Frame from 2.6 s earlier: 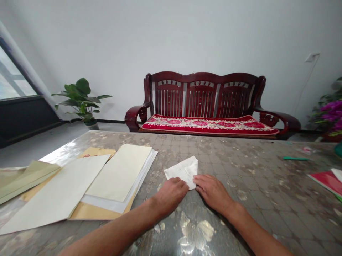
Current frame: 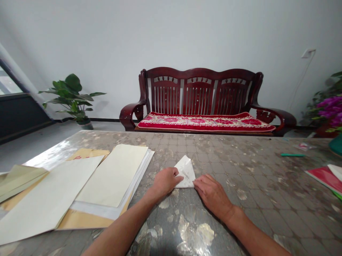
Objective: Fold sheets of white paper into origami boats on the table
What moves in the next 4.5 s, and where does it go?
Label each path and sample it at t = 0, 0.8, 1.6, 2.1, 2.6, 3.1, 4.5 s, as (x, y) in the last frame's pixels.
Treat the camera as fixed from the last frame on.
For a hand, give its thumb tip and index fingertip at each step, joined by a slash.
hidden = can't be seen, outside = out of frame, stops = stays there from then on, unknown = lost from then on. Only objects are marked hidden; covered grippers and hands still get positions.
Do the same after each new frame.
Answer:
left hand: (180, 178)/(176, 180) (179, 175)/(176, 179) (180, 175)/(176, 176) (179, 174)/(177, 173) (178, 178)/(177, 175) (178, 176)/(178, 173) (190, 191)/(189, 175)
right hand: (197, 185)/(194, 190) (194, 181)/(189, 182) (195, 183)/(188, 181) (195, 187)/(187, 180) (195, 185)/(188, 179) (196, 187)/(187, 179) (196, 192)/(189, 184)

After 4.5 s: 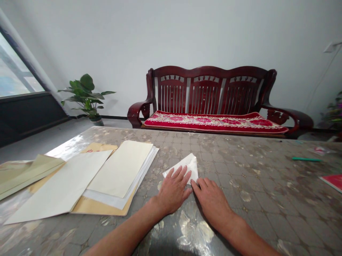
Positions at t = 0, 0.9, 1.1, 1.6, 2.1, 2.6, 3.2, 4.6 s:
folded white paper: (186, 169) (188, 171) (186, 172) (187, 172) (187, 175) (192, 176) (192, 176) (193, 180)
left hand: (191, 189)/(191, 174) (183, 194)/(187, 175) (174, 188)/(177, 171) (187, 197)/(188, 180) (183, 201)/(190, 186) (189, 190)/(192, 188) (187, 192)/(193, 184) (188, 186)/(193, 188)
right hand: (198, 191)/(191, 182) (203, 187)/(192, 181) (201, 187)/(192, 181) (195, 191)/(190, 189) (208, 182)/(196, 175) (208, 169)/(202, 163) (203, 168)/(201, 169) (187, 171)/(178, 168)

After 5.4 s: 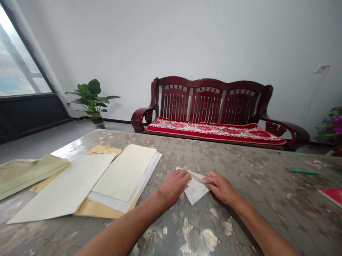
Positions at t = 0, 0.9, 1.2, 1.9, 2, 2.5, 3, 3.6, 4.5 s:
left hand: (188, 185)/(190, 181) (182, 177)/(180, 178) (182, 179)/(180, 181) (190, 197)/(191, 182) (192, 200)/(194, 184) (194, 201)/(196, 182) (195, 199)/(196, 178) (195, 200)/(195, 181) (193, 199)/(187, 180)
right hand: (208, 184)/(202, 186) (209, 185)/(201, 185) (207, 186)/(202, 186) (213, 190)/(206, 187) (214, 190)/(206, 188) (214, 182)/(209, 183) (209, 182)/(206, 185) (213, 187)/(208, 188) (201, 199)/(197, 182)

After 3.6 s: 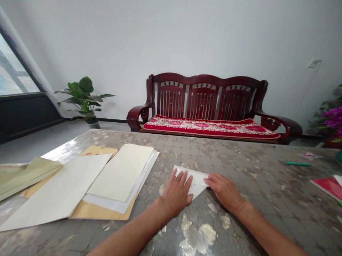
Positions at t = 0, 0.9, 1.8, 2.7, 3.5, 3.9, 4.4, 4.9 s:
folded white paper: (194, 183) (191, 183) (192, 186) (192, 176) (191, 173) stops
left hand: (193, 196)/(192, 178) (191, 195)/(185, 177) (182, 182)/(184, 171) (184, 183)/(182, 183) (176, 176)/(173, 181) (175, 177)/(172, 180) (174, 175)/(170, 180) (191, 191)/(196, 178)
right hand: (210, 183)/(205, 184) (199, 195)/(195, 179) (203, 183)/(202, 178) (205, 183)/(202, 184) (206, 174)/(207, 179) (205, 173)/(207, 176) stops

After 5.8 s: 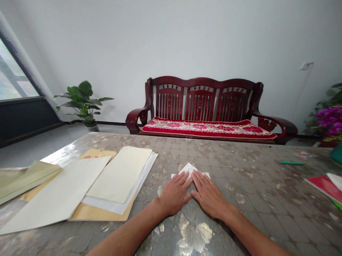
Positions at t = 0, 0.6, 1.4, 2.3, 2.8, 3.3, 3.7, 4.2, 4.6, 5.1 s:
left hand: (191, 195)/(193, 178) (173, 191)/(178, 179) (176, 167)/(177, 170) (188, 169)/(189, 167) (187, 166)/(186, 170) (190, 170)/(188, 174) (190, 170)/(189, 173) (190, 174)/(191, 171) stops
right hand: (191, 192)/(190, 175) (206, 188)/(202, 176) (209, 169)/(204, 161) (199, 172)/(195, 171) (201, 175)/(198, 173) (199, 173)/(197, 170) (198, 173)/(197, 172) (201, 171)/(199, 173) stops

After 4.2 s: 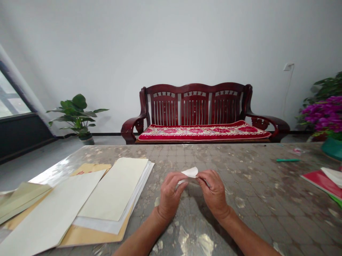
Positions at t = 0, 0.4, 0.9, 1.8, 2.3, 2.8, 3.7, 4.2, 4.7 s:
folded white paper: (190, 174) (191, 174) (189, 175) (194, 173) (190, 186) (190, 201) (197, 205) (196, 208) (190, 208)
left hand: (186, 182)/(187, 179) (189, 182)/(190, 179) (187, 180)/(188, 181) (192, 176)/(191, 178) (197, 167)/(195, 168) (193, 172)/(192, 175) (192, 171)/(191, 181) (191, 173)/(191, 181) (189, 172)/(189, 180)
right hand: (198, 177)/(196, 179) (199, 177)/(196, 179) (198, 178)/(196, 181) (197, 177)/(195, 180) (199, 169)/(197, 173) (193, 177)/(195, 173) (197, 177)/(193, 178) (196, 174)/(196, 181) (192, 182)/(196, 187)

